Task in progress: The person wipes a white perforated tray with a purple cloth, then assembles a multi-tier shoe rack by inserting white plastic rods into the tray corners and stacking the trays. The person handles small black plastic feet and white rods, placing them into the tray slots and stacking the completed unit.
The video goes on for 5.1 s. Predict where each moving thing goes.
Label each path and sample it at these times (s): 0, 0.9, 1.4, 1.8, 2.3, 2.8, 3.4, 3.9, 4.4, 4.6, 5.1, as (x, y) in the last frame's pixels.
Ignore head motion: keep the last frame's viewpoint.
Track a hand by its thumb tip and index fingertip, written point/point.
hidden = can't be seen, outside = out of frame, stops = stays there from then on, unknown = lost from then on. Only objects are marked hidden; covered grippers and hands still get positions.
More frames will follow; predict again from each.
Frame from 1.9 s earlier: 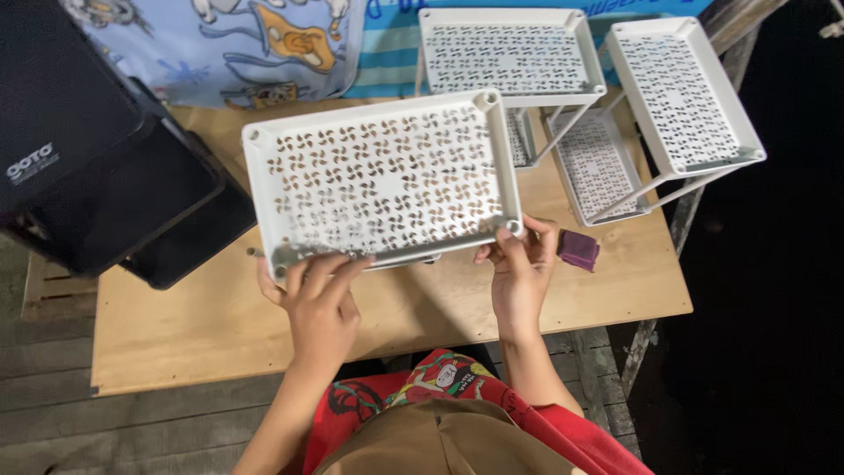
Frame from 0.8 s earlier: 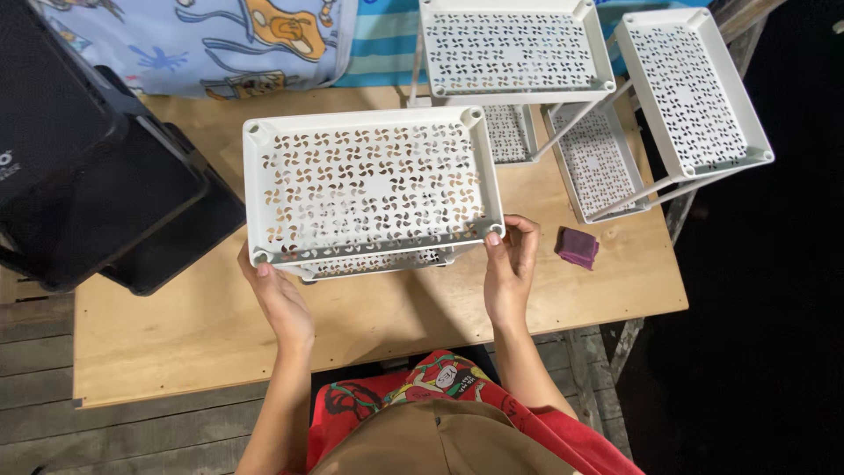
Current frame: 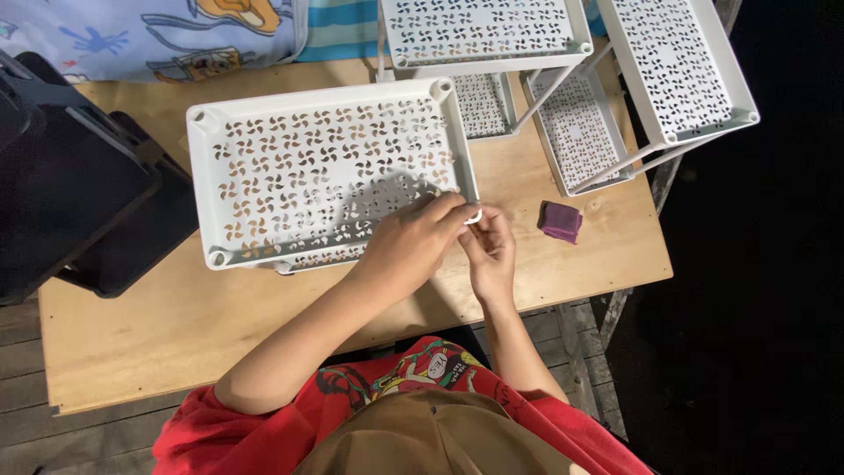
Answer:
white perforated tray rack with black feet: (336, 172) (344, 189) (331, 181) (341, 190) (343, 196) (337, 207) (336, 214) (340, 207) (353, 204) (349, 198) (356, 200)
left hand: (462, 232)/(475, 208) (448, 247)/(477, 224) (466, 247)/(479, 202) (428, 121)/(435, 98) (455, 112)/(444, 106) (452, 117)/(438, 110) (453, 121)/(442, 114) (448, 124)/(437, 105) (399, 80)/(405, 49) (271, 57)/(281, 44) (197, 163)/(223, 155)
right hand: (459, 229)/(472, 208) (466, 235)/(467, 225) (490, 217)/(484, 201) (446, 149)/(461, 106) (444, 134)/(444, 123) (443, 137)/(446, 123) (445, 145)/(448, 127) (467, 122)/(456, 103) (466, 122)/(458, 103) (459, 108)/(449, 73) (197, 149)/(135, 120)

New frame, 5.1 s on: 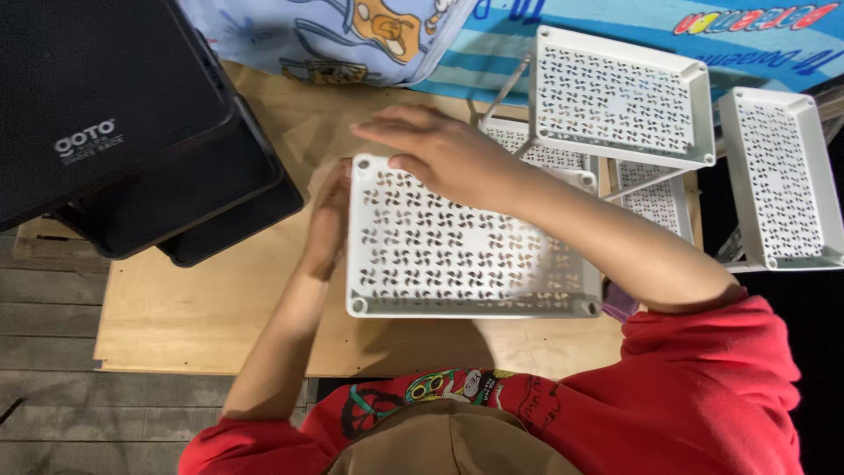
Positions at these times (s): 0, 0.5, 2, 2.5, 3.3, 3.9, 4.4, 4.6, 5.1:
white perforated tray rack with black feet: (472, 239) (476, 242) (477, 223) (477, 223) (465, 232) (454, 231) (461, 222) (455, 214) (440, 177)
left hand: (347, 170)/(369, 168) (358, 166)/(375, 160) (369, 292)/(371, 288) (359, 299)/(359, 276) (355, 271)/(357, 268) (356, 229)/(335, 180) (417, 322)/(388, 245) (435, 361)/(396, 276) (397, 302)/(368, 248)
right hand: (391, 166)/(356, 131) (373, 175)/(347, 153) (365, 311)/(341, 275) (474, 294)/(468, 243) (596, 317)/(567, 297) (560, 344)/(545, 322) (543, 322)/(548, 295) (523, 323)/(533, 302) (513, 298)/(511, 276)

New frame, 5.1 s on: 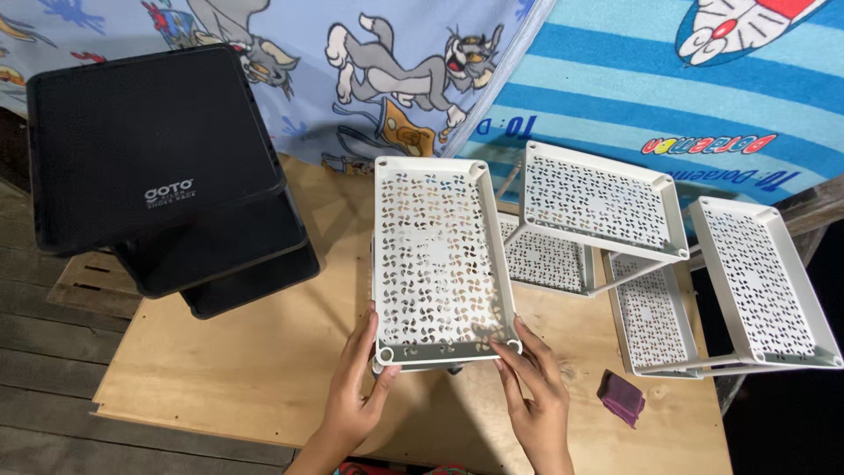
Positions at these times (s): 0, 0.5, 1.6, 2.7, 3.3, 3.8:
white perforated tray rack with black feet: (437, 255) (439, 205) (457, 162) (413, 161) stops
black GOTO shoe rack: (165, 169) (165, 169) (165, 169) (165, 169) (171, 189) (184, 194)
left hand: (394, 363)/(372, 312) (386, 295)/(370, 254) (396, 243)/(385, 209) (46, 283)/outside (61, 278)/(32, 257) (76, 284)/(49, 261)
right hand: (500, 364)/(497, 343) (489, 307)/(487, 289) (496, 258)/(496, 238) (254, 239)/(234, 207) (241, 221)/(231, 191) (260, 226)/(249, 204)

